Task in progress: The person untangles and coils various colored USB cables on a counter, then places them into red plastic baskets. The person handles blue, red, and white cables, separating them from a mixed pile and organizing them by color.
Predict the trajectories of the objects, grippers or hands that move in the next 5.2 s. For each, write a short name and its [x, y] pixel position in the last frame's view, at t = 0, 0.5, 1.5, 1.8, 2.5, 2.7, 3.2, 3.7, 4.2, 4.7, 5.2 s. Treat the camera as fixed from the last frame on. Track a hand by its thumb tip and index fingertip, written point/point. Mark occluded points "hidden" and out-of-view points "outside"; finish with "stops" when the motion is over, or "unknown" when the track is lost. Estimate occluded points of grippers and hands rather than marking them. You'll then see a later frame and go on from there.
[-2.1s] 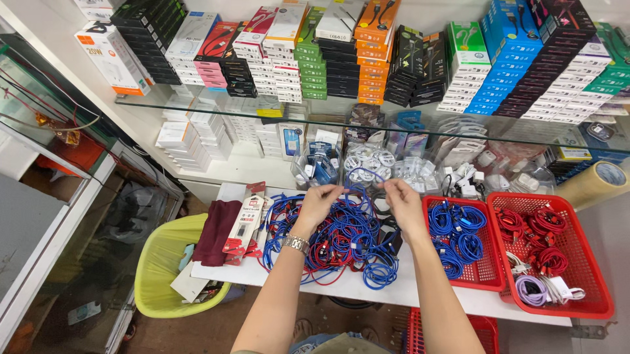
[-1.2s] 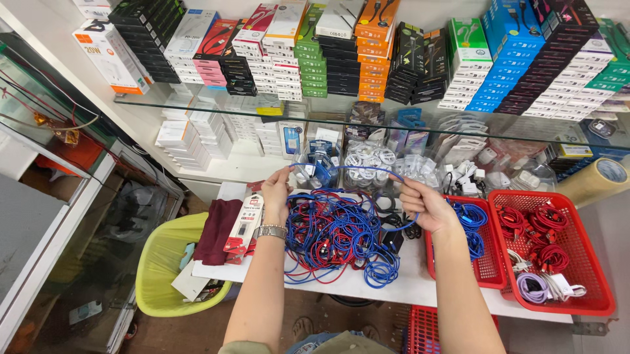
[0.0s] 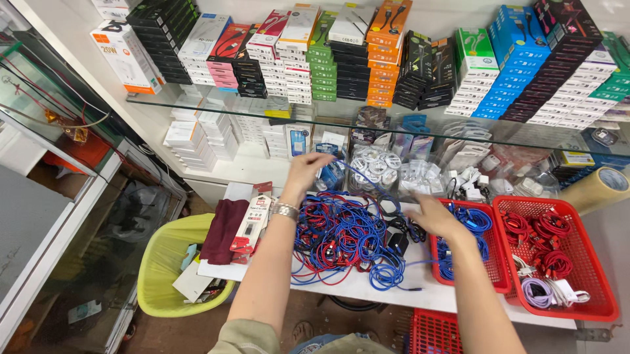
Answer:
blue USB cable: [372, 184] [371, 181] [389, 167] [361, 187] [379, 199] [382, 177] [387, 187] [368, 168] [381, 202] [365, 174] [376, 185]
left hand: [330, 159]/[331, 157] [354, 179]/[357, 188] [363, 184]/[367, 197] [364, 167]/[379, 170] [369, 181]/[371, 196] [362, 152]/[373, 159] [381, 173]/[376, 190] [372, 132]/[375, 131] [379, 185]/[372, 198] [372, 172]/[363, 171] [380, 162]/[388, 169]
right hand: [403, 210]/[407, 190] [378, 179]/[378, 166] [407, 155]/[404, 158] [370, 188]/[360, 192] [394, 194]/[388, 204] [402, 198]/[397, 206] [412, 189]/[404, 193] [384, 207]/[371, 207] [404, 206]/[399, 202] [382, 201]/[378, 199] [374, 216]/[372, 208]

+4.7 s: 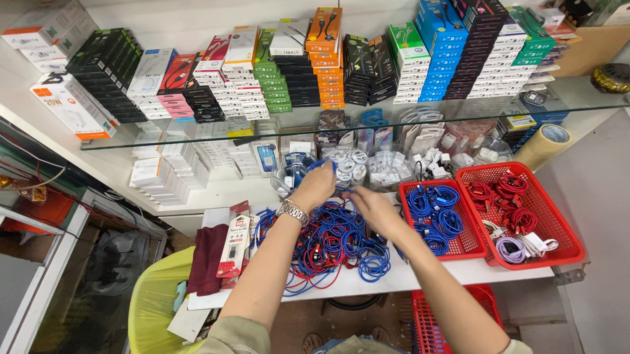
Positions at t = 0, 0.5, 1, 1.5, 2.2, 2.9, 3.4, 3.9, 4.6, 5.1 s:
blue USB cable: [329, 173] [342, 181] [352, 180] [380, 187] [378, 193] [446, 232] [445, 231] [438, 240] stops
left hand: [337, 171]/[330, 172] [341, 160]/[350, 165] [351, 176]/[352, 186] [374, 181]/[377, 186] [372, 194]/[370, 190] [427, 230]/[430, 222] [426, 234]/[427, 228] [393, 206]/[392, 205] [301, 209]/[302, 208] [322, 193]/[320, 182]
right hand: [350, 194]/[347, 194] [348, 211]/[346, 205] [360, 189]/[364, 178] [379, 188]/[374, 184] [378, 202]/[379, 197] [449, 238]/[450, 233] [444, 245]/[447, 234] [399, 207]/[401, 202] [343, 228]/[341, 220] [321, 162]/[321, 160]

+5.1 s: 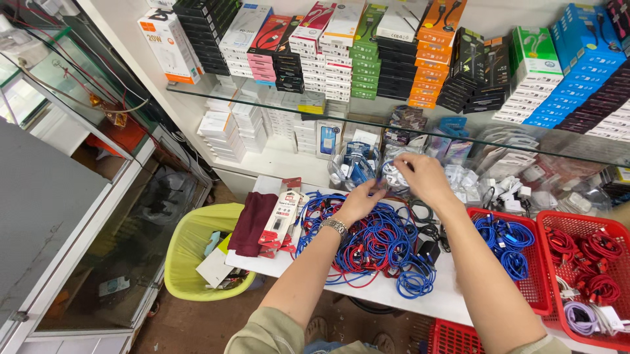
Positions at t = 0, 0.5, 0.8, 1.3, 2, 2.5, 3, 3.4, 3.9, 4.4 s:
blue USB cable: [386, 179] [408, 149] [403, 180] [410, 168] [433, 200] [388, 182] [378, 200] [405, 184] [412, 185] [384, 206]
left hand: [384, 195]/[384, 183] [375, 170]/[381, 176] [399, 144]/[407, 148] [402, 211]/[379, 178] [368, 177]/[370, 183] [367, 173]/[375, 175] [352, 187]/[335, 188] [395, 182]/[406, 186] [373, 189]/[374, 203] [332, 146]/[340, 157]
right hand: [397, 165]/[397, 162] [460, 151]/[453, 142] [394, 193]/[384, 207] [442, 147]/[437, 165] [474, 207]/[466, 215] [389, 210]/[381, 209] [415, 200]/[412, 210] [419, 193]/[416, 182] [429, 176]/[419, 179] [432, 265]/[433, 260]

